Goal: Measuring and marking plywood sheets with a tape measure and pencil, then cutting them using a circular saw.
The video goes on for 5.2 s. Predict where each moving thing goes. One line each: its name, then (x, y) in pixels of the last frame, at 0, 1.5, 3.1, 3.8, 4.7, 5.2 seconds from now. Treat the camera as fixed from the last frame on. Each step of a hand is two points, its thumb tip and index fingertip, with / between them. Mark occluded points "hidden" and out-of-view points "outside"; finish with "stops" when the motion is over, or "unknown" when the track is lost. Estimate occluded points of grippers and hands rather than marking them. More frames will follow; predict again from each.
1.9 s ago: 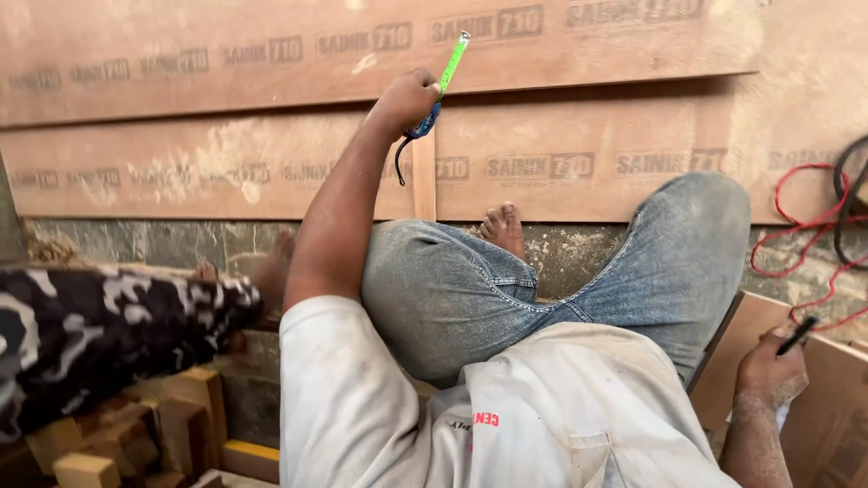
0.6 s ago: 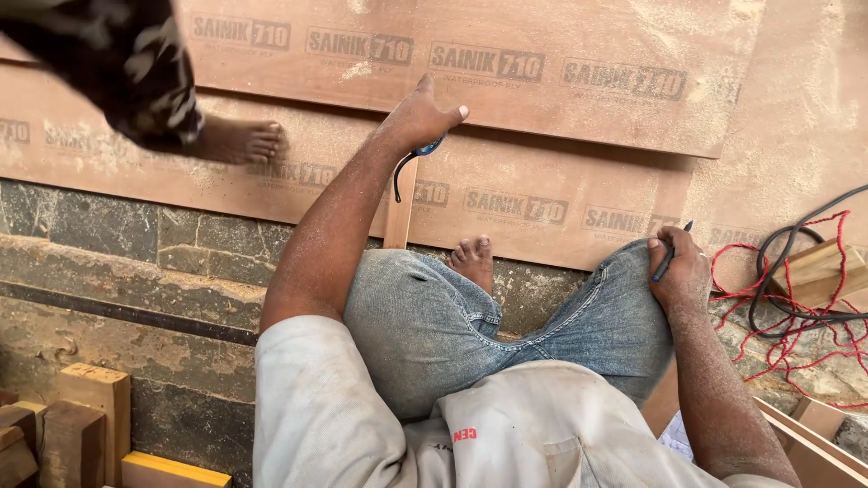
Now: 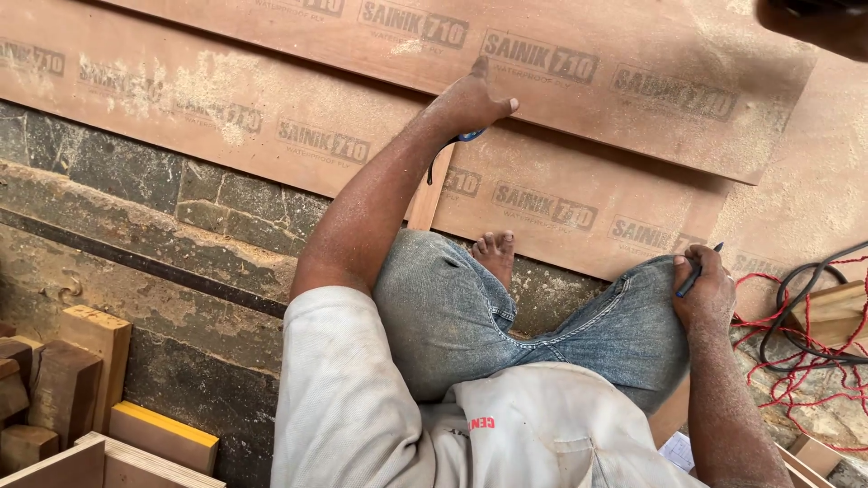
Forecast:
blue tape measure with green blade: (468, 133) (475, 110) (462, 89) (470, 89) (471, 85) (488, 19)
black pen with blue end: (698, 271) (688, 268) (769, 172) (533, 102) (537, 101) (511, 86)
left hand: (516, 103)/(474, 55) (494, 83)/(475, 64) (480, 85)/(472, 82) (486, 84)/(478, 82) (486, 80)/(480, 77) (506, 12)/(497, 15)
right hand: (679, 257)/(696, 249) (670, 254)/(684, 248) (766, 131)/(742, 135) (510, 93)/(509, 91) (513, 97)/(511, 93) (499, 81)/(502, 59)

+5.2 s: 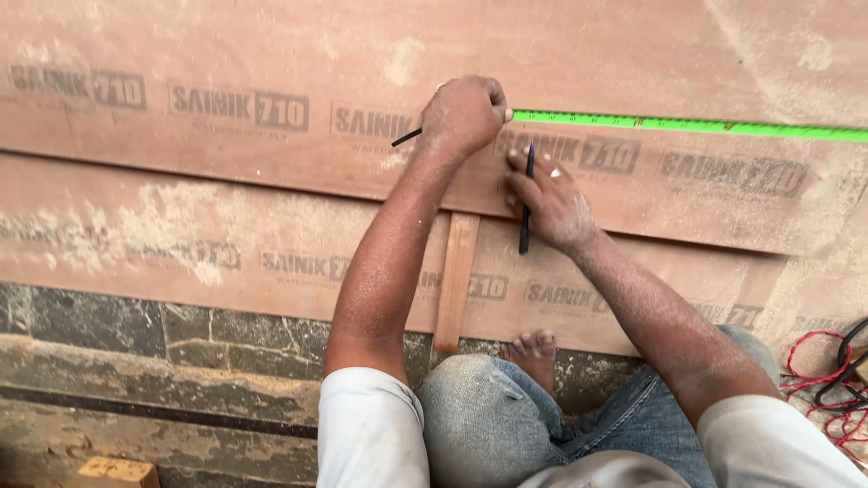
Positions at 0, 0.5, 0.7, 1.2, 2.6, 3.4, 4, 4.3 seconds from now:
blue tape measure with green blade: (486, 115) outside outside outside outside outside outside (310, 138)
black pen with blue end: (526, 198) (529, 4) (530, 8) (528, 11) outside outside (560, 47) (680, 286)
left hand: (509, 107)/(496, 108) outside outside outside outside outside outside (334, 132)/(326, 129)
right hand: (509, 189)/(511, 166) (506, 8)/outside (513, 7)/outside (510, 17)/outside outside outside (543, 46)/(561, 8) (660, 271)/(681, 244)

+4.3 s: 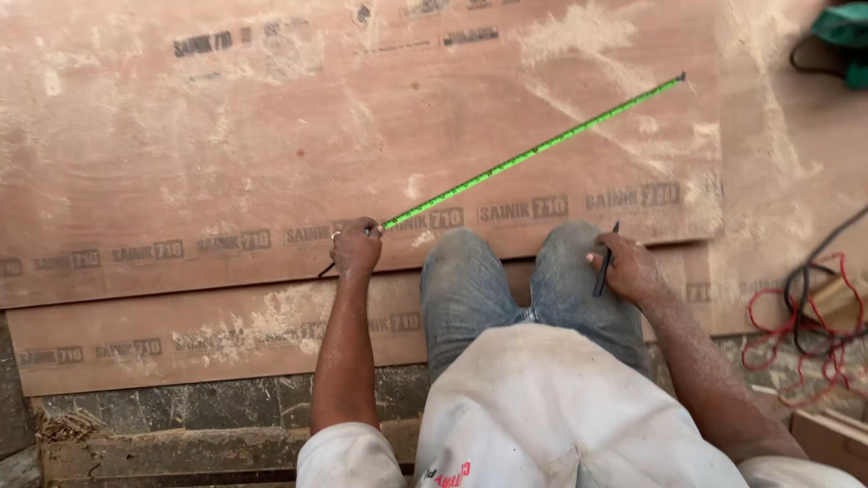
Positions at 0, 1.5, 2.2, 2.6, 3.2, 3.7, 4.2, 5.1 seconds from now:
blue tape measure with green blade: (369, 232) (450, 267) (444, 312) (441, 337) (637, 255) (697, 259) (620, 233) (537, 224)
black pen with blue end: (605, 260) (619, 321) (517, 227) (501, 286) (653, 248) (725, 261) (626, 228) (530, 221)
left hand: (381, 225)/(376, 225) (457, 268)/(454, 269) (438, 349)/(438, 352) (442, 324)/(443, 320) (257, 288)/(265, 290) (290, 266)/(299, 263) (302, 253)/(307, 249) (408, 308)/(406, 305)
right hand: (588, 254)/(599, 236) (591, 299)/(588, 283) (497, 223)/(495, 222) (479, 276)/(475, 270) (622, 254)/(626, 253) (647, 244)/(654, 243) (616, 232)/(622, 230) (528, 226)/(532, 224)

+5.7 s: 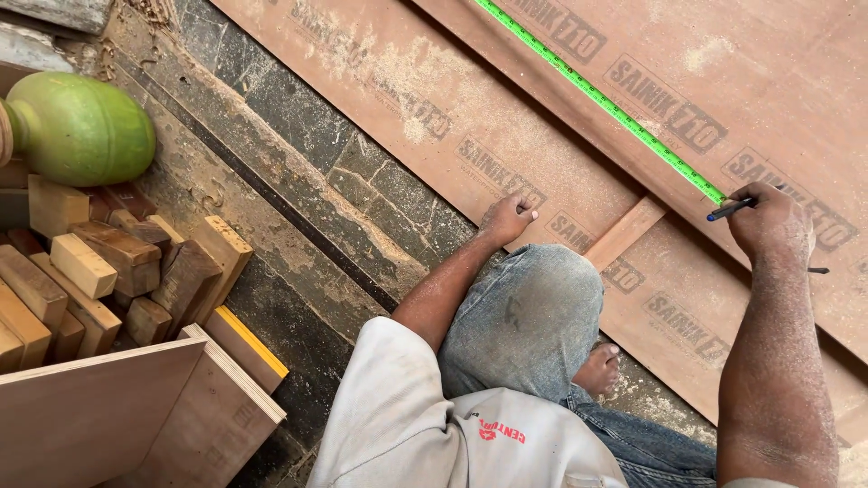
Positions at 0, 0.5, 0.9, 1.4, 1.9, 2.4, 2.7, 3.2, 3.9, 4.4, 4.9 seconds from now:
blue tape measure with green blade: (743, 207) (760, 205) (758, 216) (759, 252) (754, 262) (758, 258) (749, 251) (750, 248) (754, 247) (705, 235) (695, 276)
black pen with blue end: (743, 203) (759, 203) (764, 213) (778, 245) (775, 254) (778, 254) (769, 247) (769, 244) (774, 245) (723, 234) (705, 273)
left hand: (536, 214)/(528, 210) (532, 215)/(524, 211) (531, 200)/(526, 195) (725, 377)/(726, 321) (679, 397)/(676, 358) (684, 398)/(680, 355) (683, 396)/(679, 355) (688, 401)/(683, 360) (691, 401)/(689, 360) (688, 404)/(690, 362) (680, 400)/(680, 359)
right hand: (726, 205)/(740, 205) (739, 203)/(753, 203) (745, 208)/(752, 210) (757, 237)/(772, 245) (758, 247)/(775, 252) (762, 246)/(780, 249) (752, 241)/(768, 247) (755, 238)/(768, 243) (758, 239)/(772, 244) (715, 229)/(722, 234) (687, 267)/(708, 268)

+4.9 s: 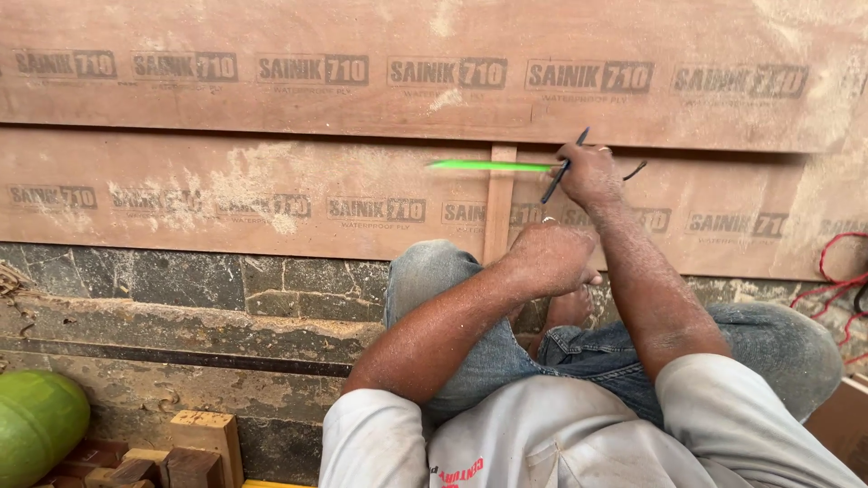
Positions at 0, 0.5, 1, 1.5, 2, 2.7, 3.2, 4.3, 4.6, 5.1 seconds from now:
blue tape measure with green blade: (572, 168) (757, 227) (783, 259) stops
black pen with blue end: (564, 165) (807, 211) (806, 321) (776, 413) hidden hidden hidden hidden hidden hidden
long wooden straightedge plank: hidden hidden hidden outside outside outside outside (534, 115) (473, 140) (522, 134)
left hand: (596, 286)/(577, 252) (624, 280)/(607, 249) (647, 233)/(627, 208) (621, 238)/(609, 202) (610, 218)/(583, 174) (620, 205)/(586, 163) (598, 211)/(556, 159) (526, 225)/(507, 213) (452, 263)/(444, 243) (447, 327)/(440, 315)
right hand: (548, 171)/(564, 160) (812, 195)/(826, 198) (781, 344)/(795, 338) (752, 415)/(770, 420) (759, 239)/(769, 219) outside/(845, 37) (722, 139)/(736, 110) (544, 213)/(565, 186) (476, 224)/(493, 201) (476, 256)/(496, 239)

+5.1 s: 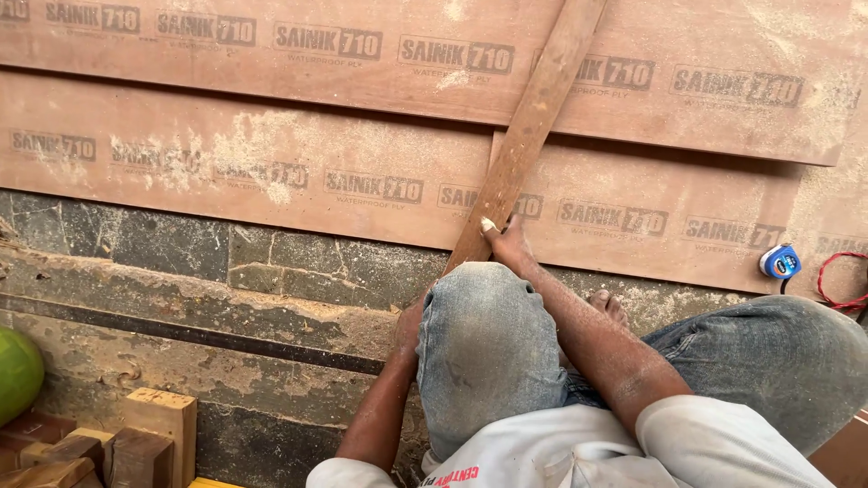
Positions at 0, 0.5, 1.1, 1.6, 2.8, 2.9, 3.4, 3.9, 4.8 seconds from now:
long wooden straightedge plank: (532, 125) (487, 129) (503, 131) (498, 136) (496, 121) (497, 124) (490, 121) outside outside
left hand: (442, 308)/(437, 298) (449, 298)/(440, 286) (464, 281)/(445, 258) (484, 238)/(451, 204) (495, 248)/(455, 208) (495, 252)/(454, 210) (492, 174)/(473, 141) (664, 110)/(667, 46) (651, 123)/(645, 70)
right hand: (478, 228)/(500, 219) (464, 225)/(495, 214) (482, 205)/(509, 190) (500, 193)/(527, 178) (491, 223)/(500, 218) (490, 221)/(498, 214) (565, 158)/(570, 157) (784, 239)/(774, 223) outside

